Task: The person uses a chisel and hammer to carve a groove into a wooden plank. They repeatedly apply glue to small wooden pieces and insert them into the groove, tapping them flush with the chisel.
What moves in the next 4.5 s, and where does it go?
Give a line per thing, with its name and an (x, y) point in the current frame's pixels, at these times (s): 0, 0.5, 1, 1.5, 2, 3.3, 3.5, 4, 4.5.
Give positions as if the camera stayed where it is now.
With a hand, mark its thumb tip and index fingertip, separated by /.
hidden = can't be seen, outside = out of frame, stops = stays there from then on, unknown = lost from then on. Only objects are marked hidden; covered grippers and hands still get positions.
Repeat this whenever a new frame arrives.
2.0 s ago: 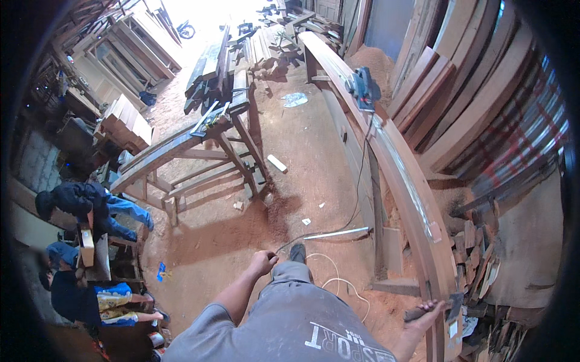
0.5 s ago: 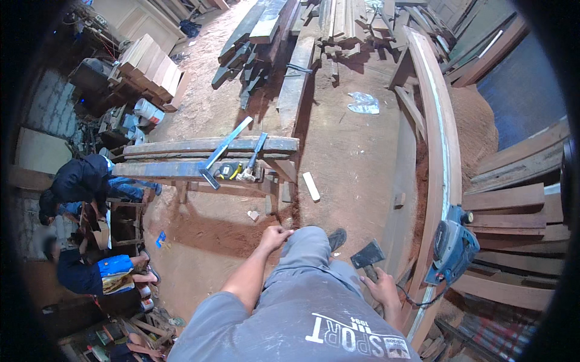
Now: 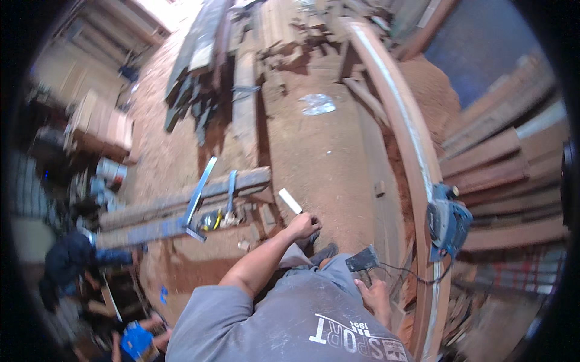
hatchet with wooden handle: (364, 269) (394, 327) outside outside stops
left hand: (320, 227)/(317, 224) (328, 248)/(326, 246) (330, 276)/(324, 272) (336, 272)/(333, 270) (359, 293)/(356, 289) outside stops
right hand: (357, 284)/(367, 279) (374, 328)/(382, 326) outside outside outside outside outside outside outside

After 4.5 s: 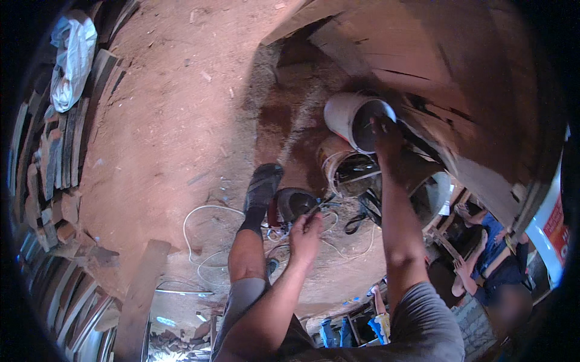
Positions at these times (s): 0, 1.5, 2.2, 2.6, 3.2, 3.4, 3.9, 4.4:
thin metal chisel: (314, 210) (314, 204) (329, 204) (407, 240) outside outside outside outside
left hand: (319, 215)/(320, 218) (319, 219)/(323, 223) (336, 216)/(331, 216) (392, 254)/(400, 224) outside outside outside outside
right hand: (373, 127)/(380, 117) (364, 116)/(370, 113) (392, 162)/(385, 164) (424, 256)/(411, 248) outside outside outside outside

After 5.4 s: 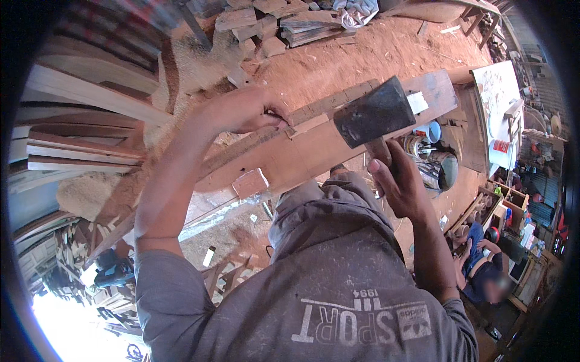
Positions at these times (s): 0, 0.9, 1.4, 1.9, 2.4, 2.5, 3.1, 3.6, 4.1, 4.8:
hatchet with wooden handle: (377, 129) (335, 132) (319, 141) (327, 138) (336, 132) (360, 129) (388, 143) (380, 107) (363, 77) (377, 85)
blue electric planer: (113, 271) (113, 271) (113, 271) (113, 271) (113, 271) (113, 271) (113, 271) (110, 279) (140, 276) (248, 209)
left hand: (278, 124)/(285, 122) (278, 119)/(283, 114) (279, 120)/(285, 116) (280, 120)/(279, 117) (280, 121)/(286, 117) (279, 120)/(284, 119) (328, 108)/(322, 98) (107, 263)/(111, 278) (141, 283)/(143, 284) (240, 212)/(246, 218)
right hand: (372, 163)/(377, 146) (342, 161)/(342, 125) (339, 165)/(339, 135) (338, 165)/(338, 129) (353, 162)/(357, 136) (364, 161)/(371, 137) (383, 163)/(383, 150) (383, 129)/(384, 121) (364, 106)/(360, 98) (375, 119)/(373, 102)

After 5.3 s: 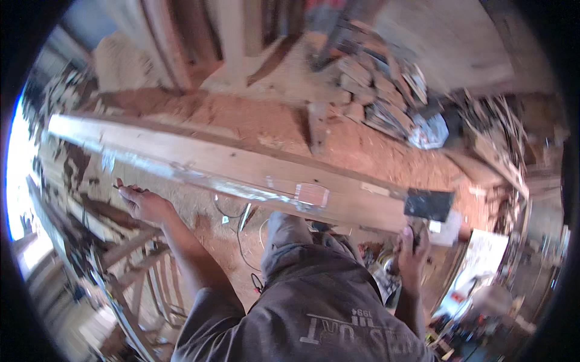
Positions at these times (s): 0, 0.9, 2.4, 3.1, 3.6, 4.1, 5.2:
hatchet with wooden handle: (425, 214) (414, 243) (402, 212) (393, 208) (394, 205) (414, 220) (373, 200)
thin metal chisel: (127, 189) (370, 176) (373, 174) (376, 177) (375, 176) (380, 170) (358, 161)
left hand: (124, 188)/(123, 178) (367, 177)/(369, 177) (370, 174)/(373, 176) (374, 176)/(375, 176) (372, 176)/(372, 174) (375, 171)/(379, 172) (353, 167)/(356, 164)
right hand: (406, 230)/(408, 223) (400, 256)/(402, 247) (393, 228)/(407, 214) (388, 230)/(402, 214) (389, 230)/(402, 213) (399, 237)/(411, 229) (372, 225)/(385, 210)

